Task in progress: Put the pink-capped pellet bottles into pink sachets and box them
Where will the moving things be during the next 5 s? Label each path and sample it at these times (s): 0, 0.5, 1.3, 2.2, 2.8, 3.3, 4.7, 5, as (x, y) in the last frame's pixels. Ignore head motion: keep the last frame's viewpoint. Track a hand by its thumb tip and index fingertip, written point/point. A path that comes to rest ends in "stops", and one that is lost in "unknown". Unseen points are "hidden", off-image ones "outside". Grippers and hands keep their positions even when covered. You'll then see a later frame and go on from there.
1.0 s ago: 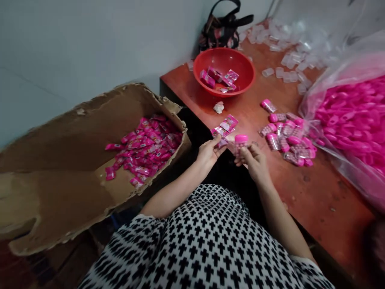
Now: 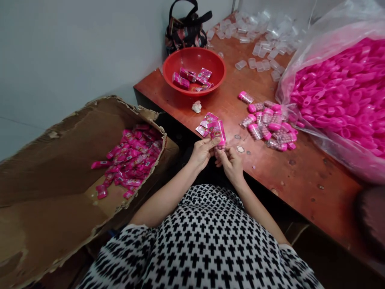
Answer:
pink printed sachet: (218, 132) (219, 130) (219, 134) (214, 137) (212, 139) (213, 137) (216, 143) (214, 145)
left hand: (221, 139)/(220, 143) (222, 137)/(221, 144) (221, 143)/(221, 150) (219, 143)/(219, 148) (219, 144)/(217, 150) (219, 146)/(219, 152) (219, 149)/(218, 154) (218, 153)/(218, 157)

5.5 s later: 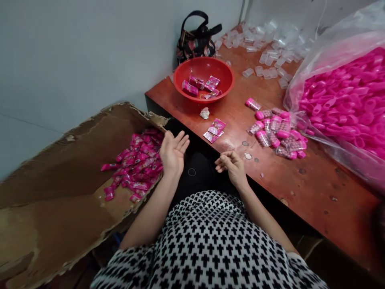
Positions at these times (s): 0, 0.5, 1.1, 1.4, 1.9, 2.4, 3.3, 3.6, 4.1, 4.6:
pink printed sachet: hidden (213, 130) (218, 131) (225, 132) (221, 145) (211, 140) (224, 139) (226, 136) (227, 137) (226, 141)
pink-capped pellet bottle: (256, 128) (256, 128) (256, 128) (256, 128) hidden hidden (228, 151) (230, 151) (229, 149) (226, 148)
right hand: (221, 155)/(222, 157) (224, 157)/(224, 160) (232, 143)/(232, 145) (226, 135)/(229, 130) (251, 123)/(259, 125) unknown

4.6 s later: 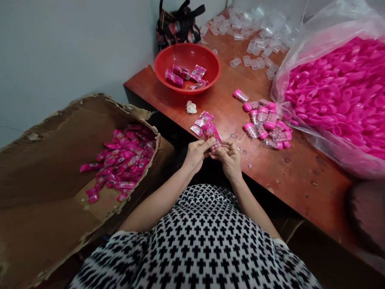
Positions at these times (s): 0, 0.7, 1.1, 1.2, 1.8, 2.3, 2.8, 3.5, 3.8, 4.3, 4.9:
pink printed sachet: hidden (203, 124) (206, 122) (207, 120) (196, 132) (202, 135) (205, 135) (209, 134) (209, 134) (212, 136) (212, 137)
pink-capped pellet bottle: (251, 131) (251, 131) (251, 131) (251, 131) (251, 131) (251, 131) (243, 135) (218, 149) (217, 148) (219, 147) (221, 146)
left hand: (215, 140)/(214, 147) (196, 121)/(196, 116) (202, 120)/(205, 119) (206, 123)/(207, 119) (196, 131)/(196, 134) (200, 134)/(200, 136) (204, 133)/(203, 134) (206, 129)/(209, 134) stops
right hand: (219, 149)/(223, 144) (218, 143)/(219, 143) (217, 134)/(218, 134) (216, 126)/(219, 123) (206, 121)/(211, 117) (253, 129)/(252, 127) (245, 137)/(246, 134) (220, 148)/(218, 149) (220, 146)/(219, 149) (222, 147)/(219, 149) (224, 145)/(222, 147)

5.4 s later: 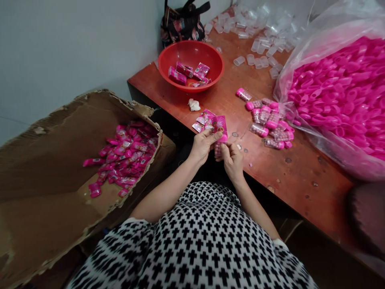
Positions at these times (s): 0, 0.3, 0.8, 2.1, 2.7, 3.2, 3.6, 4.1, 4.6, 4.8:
pink-capped pellet bottle: (220, 147) (221, 146) (220, 139) hidden hidden hidden hidden hidden hidden hidden
pink-capped pellet bottle: hidden hidden hidden hidden (249, 132) (240, 136) (225, 147) (223, 148) (225, 144) (221, 142)
left hand: (223, 132)/(220, 132) (225, 134)/(221, 141) (224, 139)/(222, 144) (217, 133)/(214, 132) (215, 133)/(212, 138) (208, 132)/(208, 133) (213, 131)/(214, 135) (224, 135)/(222, 138) (226, 136)/(224, 143) (226, 134)/(222, 140)
right hand: (223, 145)/(221, 145) (224, 144)/(222, 145) (224, 143)/(227, 143) (220, 129)/(223, 123) (247, 141)/(241, 135) (239, 138)/(241, 141) (225, 152)/(227, 151) (223, 152)/(226, 149) (224, 148)/(226, 147) (222, 148)/(224, 147)

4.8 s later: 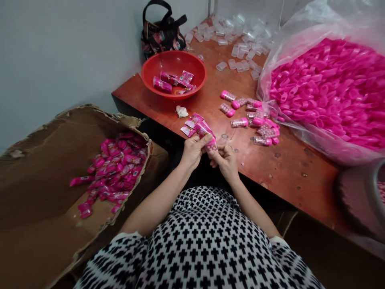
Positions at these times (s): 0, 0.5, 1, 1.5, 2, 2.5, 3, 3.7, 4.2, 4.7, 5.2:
pink-capped pellet bottle: (211, 145) (213, 142) (204, 140) hidden hidden hidden hidden hidden hidden hidden hidden
pink printed sachet: hidden hidden hidden (195, 122) (199, 120) (208, 144) (203, 143) (202, 141) (202, 135) (208, 132) (210, 131)
pink-capped pellet bottle: (239, 123) (239, 123) (239, 123) (239, 123) (239, 123) (239, 123) (237, 117) (214, 147) stops
left hand: (214, 136)/(211, 143) (217, 142)/(214, 146) (206, 144)/(205, 149) (194, 124)/(193, 119) (197, 128)/(199, 124) (209, 143)/(210, 142) (205, 137)/(202, 143) (196, 134)/(196, 136) (204, 132)/(203, 136) (215, 138)/(212, 142) (215, 141)/(214, 145)
right hand: (212, 151)/(214, 149) (214, 149)/(215, 149) (208, 148)/(212, 147) (210, 143)/(211, 146) (204, 126)/(208, 123) (209, 142)/(209, 134) (235, 119)/(242, 117) (220, 149)/(218, 148) (215, 152)/(214, 150) (218, 150)/(217, 148) (218, 149)/(217, 148)

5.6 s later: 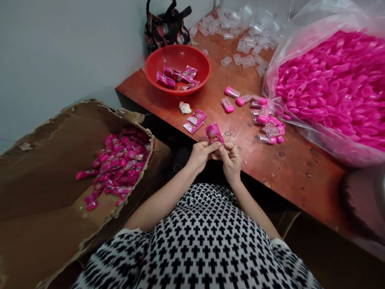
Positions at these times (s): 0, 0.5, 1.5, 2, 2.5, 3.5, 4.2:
pink printed sachet: (215, 136) (198, 138) hidden hidden hidden hidden hidden
pink-capped pellet bottle: (217, 141) (201, 141) hidden hidden hidden hidden hidden
pink printed sachet: hidden (196, 120) (200, 117) (205, 136) (194, 133) (208, 128) (214, 125)
pink-capped pellet bottle: (227, 105) (227, 105) (227, 105) hidden hidden (213, 143) (216, 139)
left hand: (221, 142)/(217, 146) (205, 146)/(205, 148) (197, 121)/(200, 120) (206, 136)/(204, 138) (194, 129)/(192, 134) (210, 129)/(208, 134) (219, 136)/(218, 141)
right hand: (220, 148)/(222, 146) (209, 148)/(211, 146) (209, 122)/(212, 120) (219, 110)/(213, 107) unknown

